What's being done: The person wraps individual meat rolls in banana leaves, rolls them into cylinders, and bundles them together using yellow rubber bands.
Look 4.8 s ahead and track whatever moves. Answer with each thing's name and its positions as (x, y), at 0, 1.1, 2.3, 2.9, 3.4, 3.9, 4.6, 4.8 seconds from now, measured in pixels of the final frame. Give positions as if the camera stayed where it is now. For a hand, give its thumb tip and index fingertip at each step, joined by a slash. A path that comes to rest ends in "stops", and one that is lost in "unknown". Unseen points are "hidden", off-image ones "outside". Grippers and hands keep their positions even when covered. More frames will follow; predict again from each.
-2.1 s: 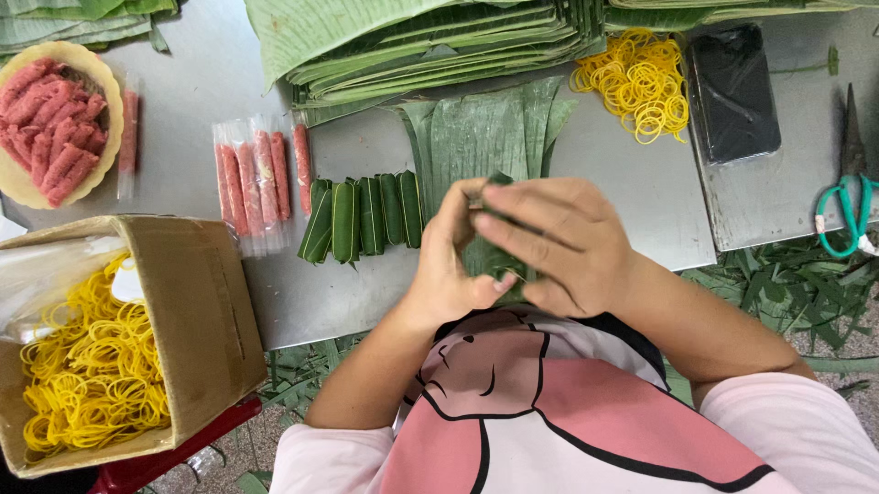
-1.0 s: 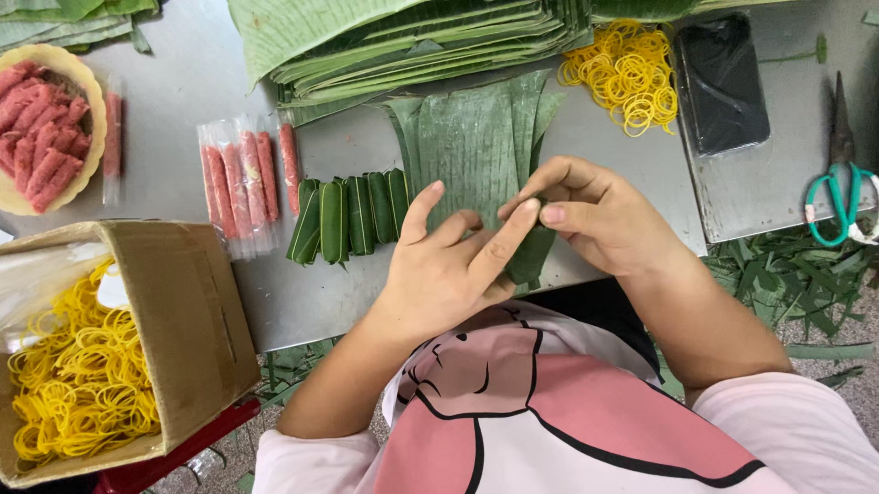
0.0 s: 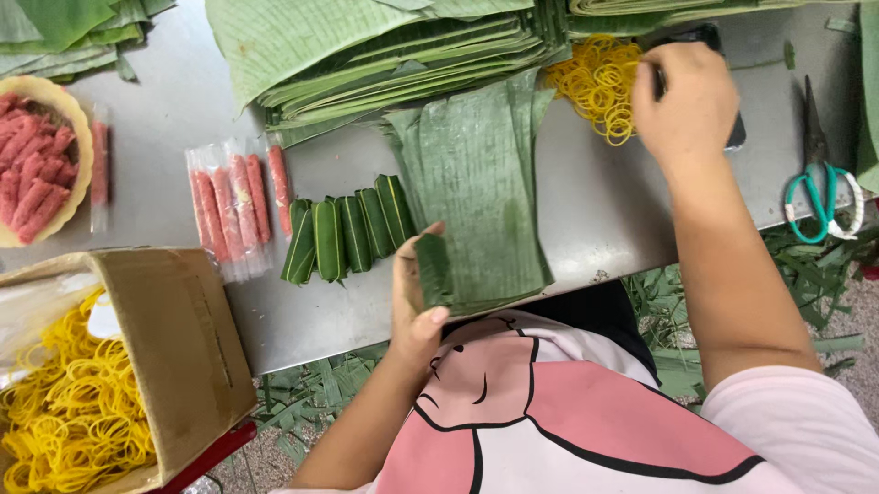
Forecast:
banana leaf parcel: (434, 270) (429, 215) (457, 254) (381, 206) stops
large banana leaf piece: hidden hidden hidden hidden (430, 20) (413, 136) (394, 142) (159, 201)
yellow rubber band: hidden (419, 236) (481, 258) hidden hidden hidden hidden hidden
left hand: (447, 307)/(427, 234) (444, 276)/(402, 174) (484, 314)/(437, 203) (389, 271)/(389, 208) (395, 230)/(383, 171) (364, 192)/(379, 181) (393, 191)/(406, 166) (220, 203)/(238, 191)
right hand: (653, 76)/(651, 70) (468, 282)/(474, 277) (485, 259)/(444, 218) unknown

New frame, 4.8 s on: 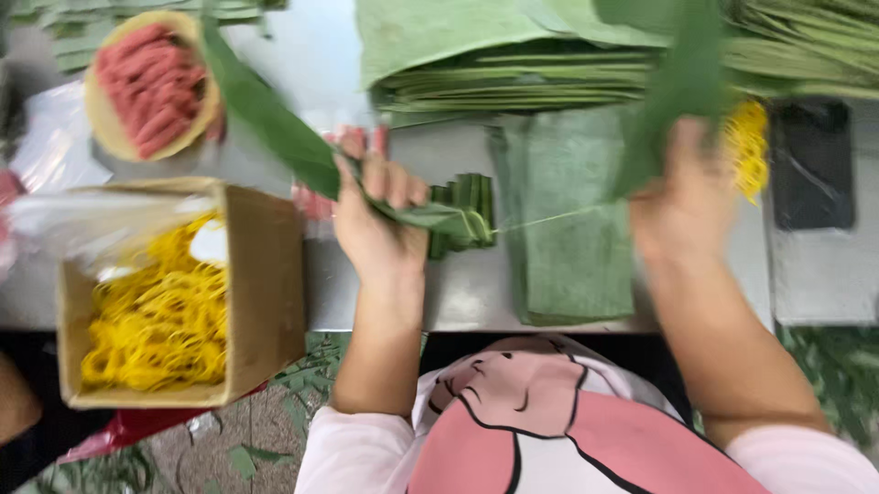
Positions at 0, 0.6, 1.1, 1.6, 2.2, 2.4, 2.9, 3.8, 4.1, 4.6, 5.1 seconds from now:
large banana leaf piece: (295, 144) (595, 208) (575, 259) (503, 203) (585, 171) (578, 180) (593, 186) (587, 193) (589, 194) (587, 182) (582, 220)
plastic-wrapped pink meat roll: (376, 156) (376, 156) (376, 156) (376, 156) (376, 156) (379, 127) (546, 229) hidden hidden hidden hidden
banana leaf wrapper sheet: (574, 220) (574, 220) (574, 220) (574, 220) (574, 220) (574, 220) (574, 220) (574, 220) (574, 220) (574, 220) (589, 278)
left hand: (348, 158)/(369, 152) (562, 235)/(579, 213) (543, 231)/(555, 207) (473, 167)/(478, 160) (379, 134)/(360, 135) (380, 139)/(350, 96) (534, 223)/(538, 213) (566, 220)/(561, 205) (566, 238)/(572, 210) (543, 305)/(552, 273) (550, 283)/(563, 262)
right hand: (690, 124)/(699, 96) (634, 160)/(610, 137) (614, 224)/(628, 203) (635, 247)/(636, 228) (570, 226)/(547, 200) (549, 252)/(539, 219) (595, 248)/(584, 242) (591, 230)/(589, 212) (590, 239)/(593, 214) (597, 216)/(591, 189) (586, 303)/(581, 240)

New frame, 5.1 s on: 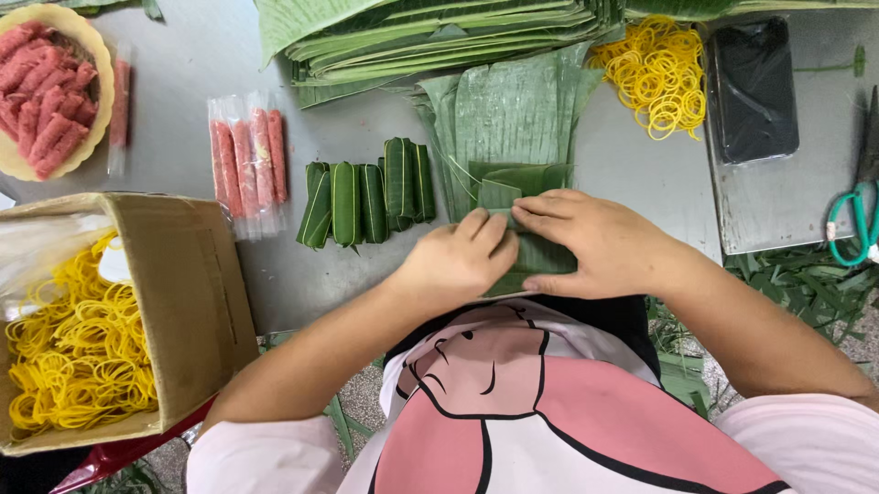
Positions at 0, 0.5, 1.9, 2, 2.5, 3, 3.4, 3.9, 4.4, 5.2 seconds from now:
banana leaf wrapper sheet: (529, 254) (518, 198) (501, 129) (500, 114) (513, 100) (505, 192) (530, 242) (533, 237) (552, 288) (557, 283)
left hand: (495, 262)/(504, 239) (507, 191)/(503, 166) (475, 141)/(476, 133) (477, 130)/(486, 104) (514, 133)/(496, 61) (474, 208)/(487, 163) (520, 236)/(537, 210) (537, 310)/(525, 191) (509, 285)/(567, 242) (537, 325)/(555, 236)
right hand: (534, 278)/(521, 212) (527, 230)/(526, 198) (526, 151)/(512, 120) (527, 141)/(512, 102) (541, 137)/(544, 71) (600, 207)/(591, 193) (543, 300)/(542, 226) (549, 294)/(533, 219) (533, 290)/(527, 269) (566, 240)/(541, 234)

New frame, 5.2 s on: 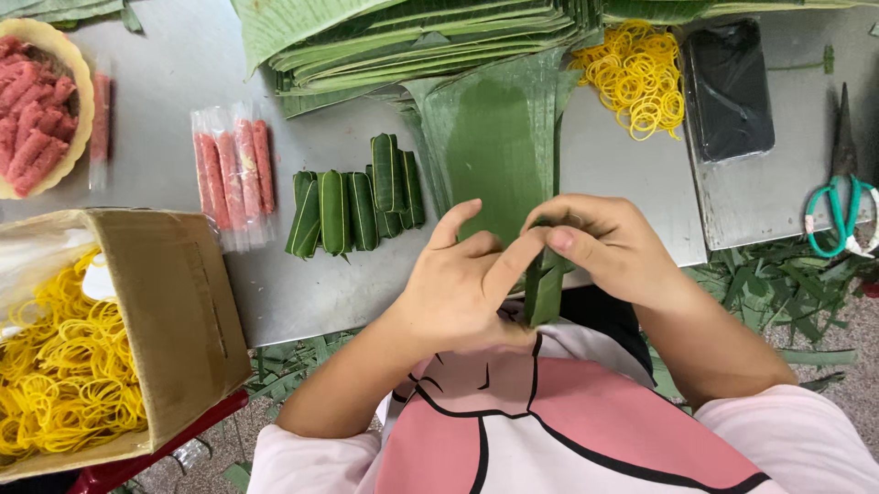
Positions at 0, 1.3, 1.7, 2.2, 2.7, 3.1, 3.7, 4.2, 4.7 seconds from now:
bunch of banana leaf parcels: (354, 206) (354, 206) (354, 206) (354, 206) (354, 206) (354, 206) (354, 206) (345, 198) (420, 191)
banana leaf wrapper sheet: (545, 274) (522, 268) (495, 222) (470, 193) (435, 217) (487, 243) (384, 271) (352, 194) hidden
yellow rubber band: hidden hidden (526, 211) (478, 213) (497, 237) (527, 263) (379, 272) hidden hidden
left hand: (527, 318)/(541, 227) (527, 330)/(509, 207) (486, 273)/(494, 173) (498, 246)/(433, 134) (484, 245)/(384, 174) (512, 295)/(445, 181) (407, 328)/(378, 204) (339, 196)/(267, 177) (452, 280)/(323, 133)
right hand: (552, 232)/(528, 227) (677, 112)/(684, 112) (538, 214)/(540, 209) (520, 281)/(528, 279) (679, 255)/(557, 248) (522, 290)/(487, 253) (455, 207)/(436, 205) (364, 176)/(395, 134) (462, 296)/(436, 62)

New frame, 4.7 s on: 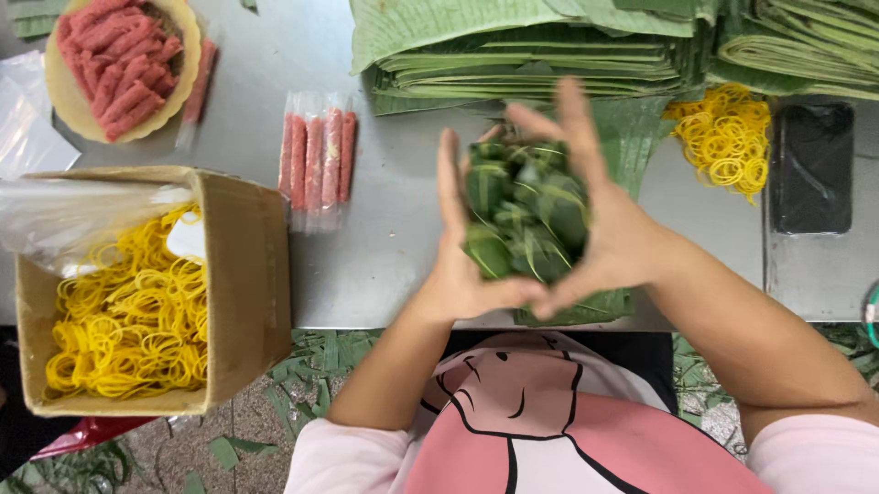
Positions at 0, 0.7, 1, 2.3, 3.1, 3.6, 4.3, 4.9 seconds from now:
bunch of banana leaf parcels: (527, 209) (583, 230) (557, 227) (357, 338) (355, 340) (343, 316) (353, 346) (378, 308)
left hand: (545, 299)/(440, 139) (594, 313)/(545, 162) (580, 295)/(524, 184) (403, 337)/(305, 344) (401, 341)/(301, 348) (377, 343)/(330, 326) (401, 341)/(308, 359) (439, 324)/(321, 303)
right hand: (547, 316)/(580, 92) (590, 311)/(617, 156) (564, 300)/(560, 169) unknown

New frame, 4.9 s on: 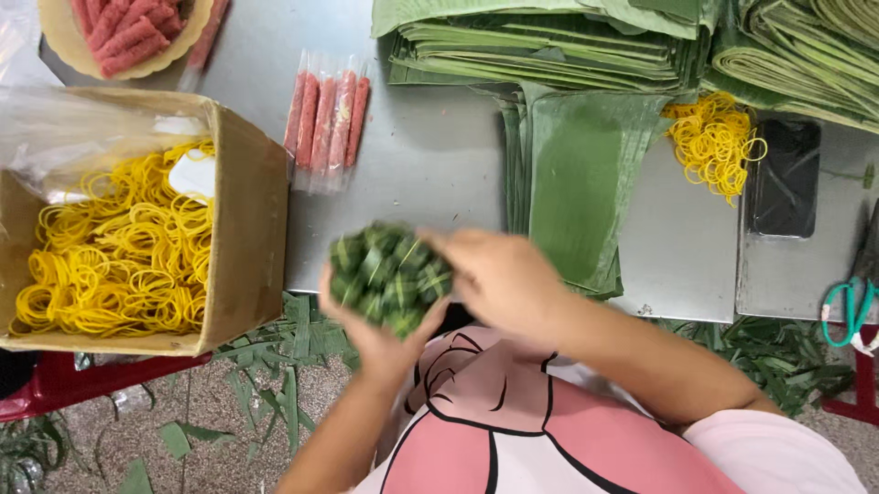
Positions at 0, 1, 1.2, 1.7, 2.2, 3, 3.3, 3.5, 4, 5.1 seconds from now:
bunch of banana leaf parcels: (389, 276) (442, 155) stops
dark green banana leaf piece: hidden hidden (518, 125) (612, 263) (582, 296) (610, 187) (619, 189) (623, 189) (623, 189) (616, 190)
plastic-wrapped pink meat roll: hidden (318, 129) (318, 129) (318, 129) (318, 129) (329, 106) (477, 182) (585, 235) (595, 238) hidden
left hand: (446, 297)/(336, 263) (499, 189)/(409, 122) (547, 165)/(540, 131) (605, 226)/(618, 223) (623, 278)/(630, 268) (336, 103)/(321, 117) (484, 192)/(477, 174) (567, 228)/(572, 214) (564, 229)/(549, 232) (575, 277)/(586, 251)
right hand: (465, 273)/(424, 229) (738, 6)/(747, 3) (559, 249)/(572, 196) (671, 247)/(671, 214) (598, 254)/(628, 242) (579, 258)/(567, 227) (592, 260)/(587, 213) (629, 256)/(602, 231) (611, 248)/(629, 254) (619, 240)/(613, 210)

